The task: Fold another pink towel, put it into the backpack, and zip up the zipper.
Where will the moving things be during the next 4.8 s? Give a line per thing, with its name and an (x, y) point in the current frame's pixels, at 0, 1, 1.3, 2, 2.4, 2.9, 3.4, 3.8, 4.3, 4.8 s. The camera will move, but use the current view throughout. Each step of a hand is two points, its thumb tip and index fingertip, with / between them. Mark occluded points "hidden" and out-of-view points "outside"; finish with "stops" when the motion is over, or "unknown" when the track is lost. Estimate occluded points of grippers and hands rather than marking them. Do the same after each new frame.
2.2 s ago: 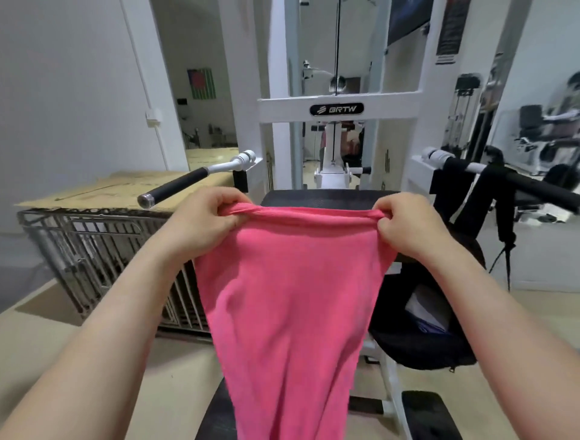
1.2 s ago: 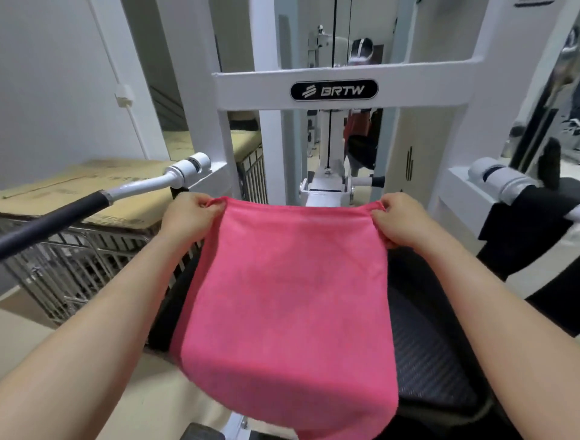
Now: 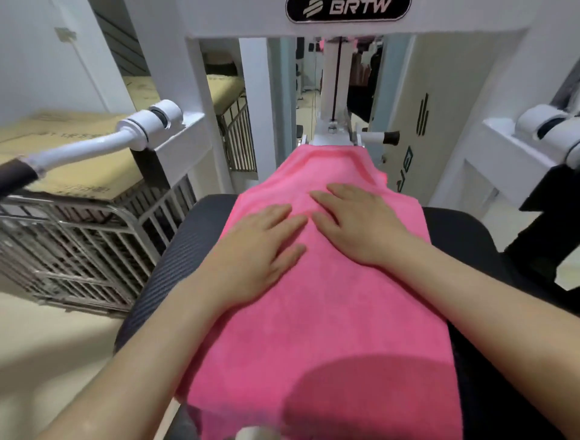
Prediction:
pink towel: (326, 304) (312, 325) (297, 392) outside outside (321, 345) (320, 328) (307, 272) (314, 276) (304, 280)
left hand: (303, 248)/(303, 218) (217, 432)/(225, 426) outside outside outside (165, 242)/(173, 283) (250, 282)/(232, 282) (255, 187)/(245, 190) (271, 183)/(270, 176) (225, 187)/(245, 182)
right hand: (317, 210)/(315, 194) outside/(261, 417) outside outside outside (496, 241)/(480, 261) (396, 222)/(402, 226) (402, 198)/(409, 200) (293, 155)/(281, 144) (238, 159)/(243, 181)

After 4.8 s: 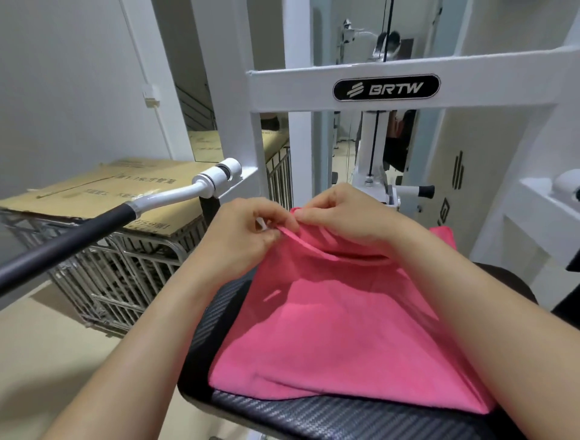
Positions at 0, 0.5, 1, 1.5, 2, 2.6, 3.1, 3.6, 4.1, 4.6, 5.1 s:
pink towel: (344, 322) (343, 320) (326, 266) (285, 413) (316, 298) (312, 317) (314, 313) (303, 312) (306, 313) (318, 320) (319, 324)
left hand: (279, 235)/(297, 232) (311, 220)/(291, 223) (170, 276)/(171, 297) (100, 183)/(92, 186) (253, 197)/(254, 183) (298, 401)/(302, 365) (266, 345)/(289, 321) (386, 396)/(406, 368) (381, 340)/(378, 394) outside/(426, 414) (264, 383)/(283, 351)
right hand: (292, 213)/(295, 231) (293, 205)/(298, 224) (416, 62)/(397, 100) (543, 93)/(505, 136) (423, 217)/(416, 230) (412, 427)/(379, 388) (401, 410)/(393, 386) (397, 378)/(373, 331) (403, 377)/(400, 307) (452, 402)/(434, 391) (439, 419)/(418, 407)

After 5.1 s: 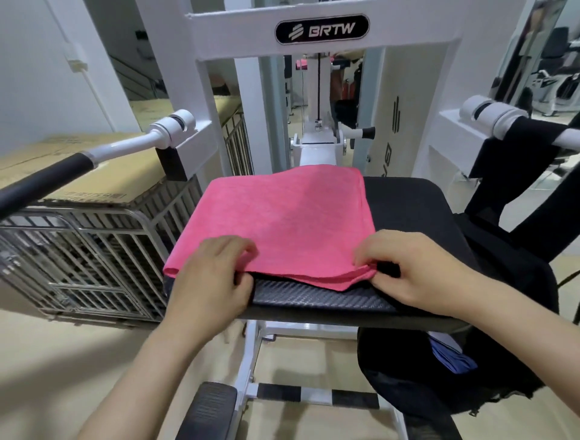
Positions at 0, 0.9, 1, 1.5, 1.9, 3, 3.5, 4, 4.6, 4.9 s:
pink towel: (281, 225) (196, 323) (217, 331) (219, 263) (178, 255) (281, 20) (300, 227) (287, 263) (297, 226) (300, 228)
left hand: (241, 276)/(254, 253) (77, 112)/(107, 108) (152, 155)/(152, 119) (207, 87)/outside (132, 56)/(136, 38) outside (243, 291)/(265, 283) (236, 313)/(247, 311) (261, 183)/(263, 187) (265, 188)/(260, 189)

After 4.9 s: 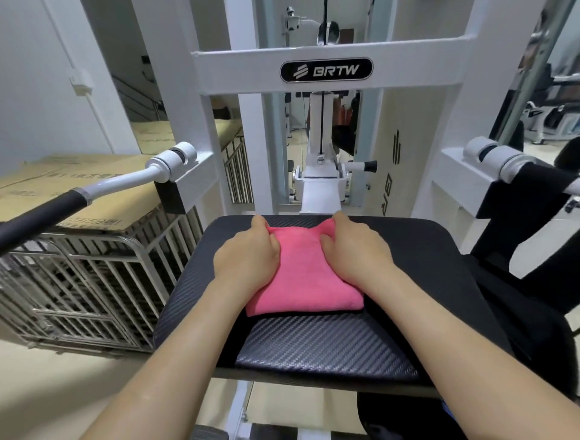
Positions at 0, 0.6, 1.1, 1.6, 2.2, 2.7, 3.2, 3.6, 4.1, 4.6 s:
pink towel: (304, 272) (303, 284) (302, 291) outside (494, 399) (477, 390) outside outside (516, 437) (516, 437)
black backpack: (507, 336) (507, 336) (507, 336) (507, 336) (458, 367) (517, 405) outside outside outside outside
left hand: (267, 230)/(262, 230) (290, 260)/(286, 245) (290, 271)/(291, 266) outside outside/(393, 419) outside outside outside outside outside
right hand: (326, 231)/(335, 228) (307, 260)/(304, 240) (328, 283)/(321, 265) outside (567, 422)/(519, 381) (536, 397)/(505, 378) outside outside outside outside

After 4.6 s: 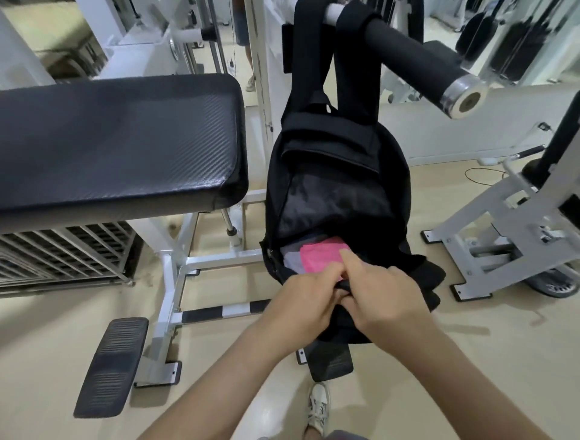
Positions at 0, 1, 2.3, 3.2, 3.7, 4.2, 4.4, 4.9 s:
black backpack: (344, 231) (347, 220) (328, 220) (326, 214) (356, 194) (336, 215) (329, 213) (321, 205)
left hand: (344, 290)/(348, 273) (270, 248)/(271, 251) (270, 202)/(283, 190) (245, 227)/(258, 210) (320, 177)/(318, 173) (289, 166)/(290, 160) (283, 167)/(288, 159) (281, 164)/(286, 160)
right hand: (336, 292)/(334, 249) (367, 234)/(364, 233) (272, 226)/(286, 226) (377, 145)/(397, 166) (324, 156)/(343, 174) (411, 256)/(419, 260) (397, 254)/(400, 259) (360, 212)/(355, 213)

